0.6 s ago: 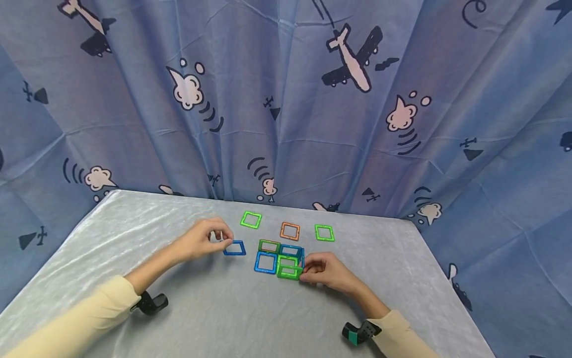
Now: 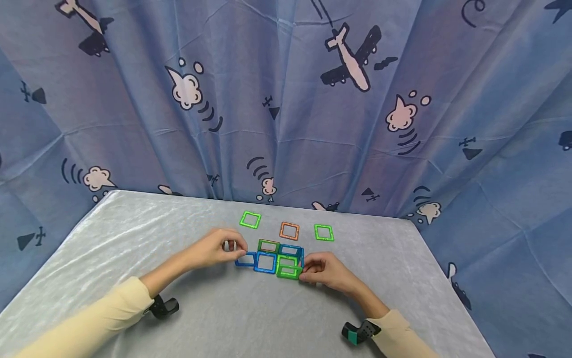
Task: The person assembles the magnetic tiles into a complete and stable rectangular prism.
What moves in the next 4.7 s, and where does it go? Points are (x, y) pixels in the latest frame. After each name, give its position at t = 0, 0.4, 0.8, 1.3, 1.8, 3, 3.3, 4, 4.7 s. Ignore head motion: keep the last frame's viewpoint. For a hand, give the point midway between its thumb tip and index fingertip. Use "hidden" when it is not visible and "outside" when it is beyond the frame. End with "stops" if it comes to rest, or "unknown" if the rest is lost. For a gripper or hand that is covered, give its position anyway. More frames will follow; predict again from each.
blue square magnetic tile: (246, 260) (253, 264) (259, 266) (263, 268) stops
left hand: (256, 253) (264, 256) (269, 260) (275, 263) (278, 263) (291, 266) (292, 266) (281, 262) (250, 239)

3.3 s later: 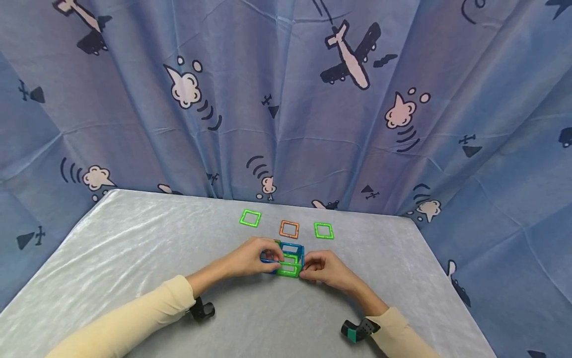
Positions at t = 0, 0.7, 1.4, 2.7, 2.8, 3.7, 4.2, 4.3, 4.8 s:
green square magnetic tile: (251, 218) (251, 218) (251, 218) (251, 218) (251, 218) (250, 219) (248, 219) (248, 218) (239, 216)
left hand: (292, 264) (281, 260) (249, 237) (252, 222) (252, 221) (259, 224) (258, 224) (258, 224) (252, 218)

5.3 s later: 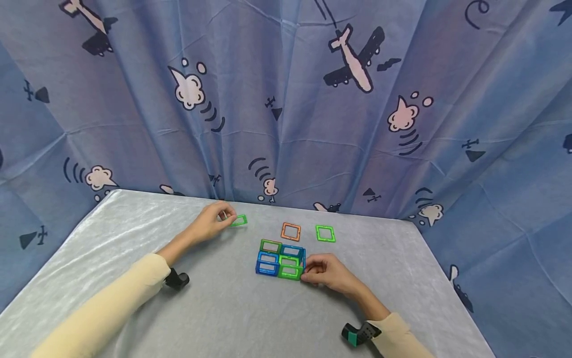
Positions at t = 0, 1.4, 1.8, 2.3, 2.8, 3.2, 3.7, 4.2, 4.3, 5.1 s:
green square magnetic tile: (237, 221) (237, 243) (243, 251) (248, 253) (251, 253) (251, 254) (253, 254) (257, 254) stops
left hand: (246, 217) (246, 235) (253, 243) (259, 246) (261, 247) (264, 248) (266, 249) (271, 249) stops

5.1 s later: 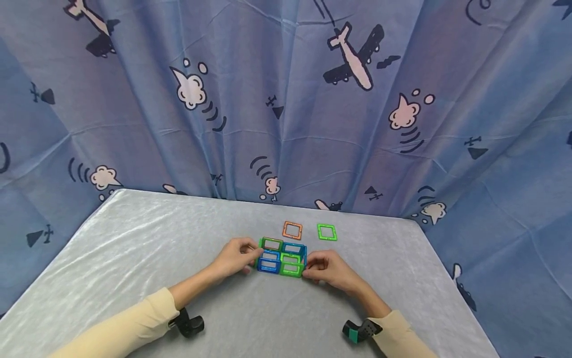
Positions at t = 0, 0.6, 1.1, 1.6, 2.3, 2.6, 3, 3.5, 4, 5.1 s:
left hand: (272, 252) (270, 250) (274, 240) (274, 241) (268, 241) (270, 243) stops
right hand: (312, 271) (312, 268) (312, 269) (312, 268) (326, 252) (340, 239) (343, 236) (339, 237) (339, 240) (333, 240)

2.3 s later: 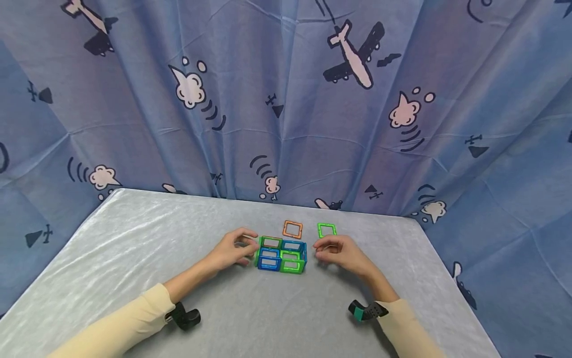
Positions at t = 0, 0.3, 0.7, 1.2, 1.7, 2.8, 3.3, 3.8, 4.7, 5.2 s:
green square magnetic tile: (327, 231) (327, 231) (327, 231) (327, 231) (327, 232) (322, 232) (310, 238) (298, 247) (293, 249) (293, 250)
right hand: (326, 251) (340, 238) (343, 235) (339, 236) (339, 239) (333, 239) (323, 247) (310, 255) (306, 259) (305, 259)

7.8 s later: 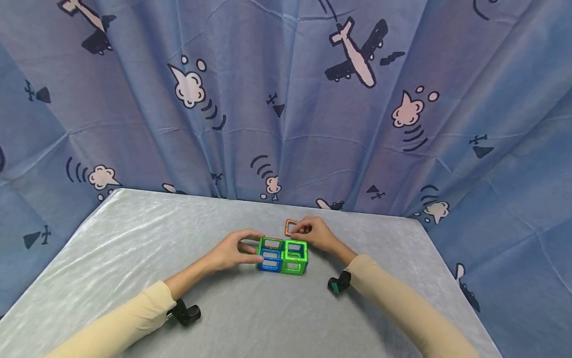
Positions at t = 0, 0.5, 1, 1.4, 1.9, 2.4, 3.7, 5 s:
orange square magnetic tile: (295, 229) (302, 225) (302, 225) (288, 231) (275, 239) (273, 246) stops
right hand: (302, 235) (309, 231) (310, 234) (296, 241) (282, 251) (279, 256) (303, 240) (309, 251)

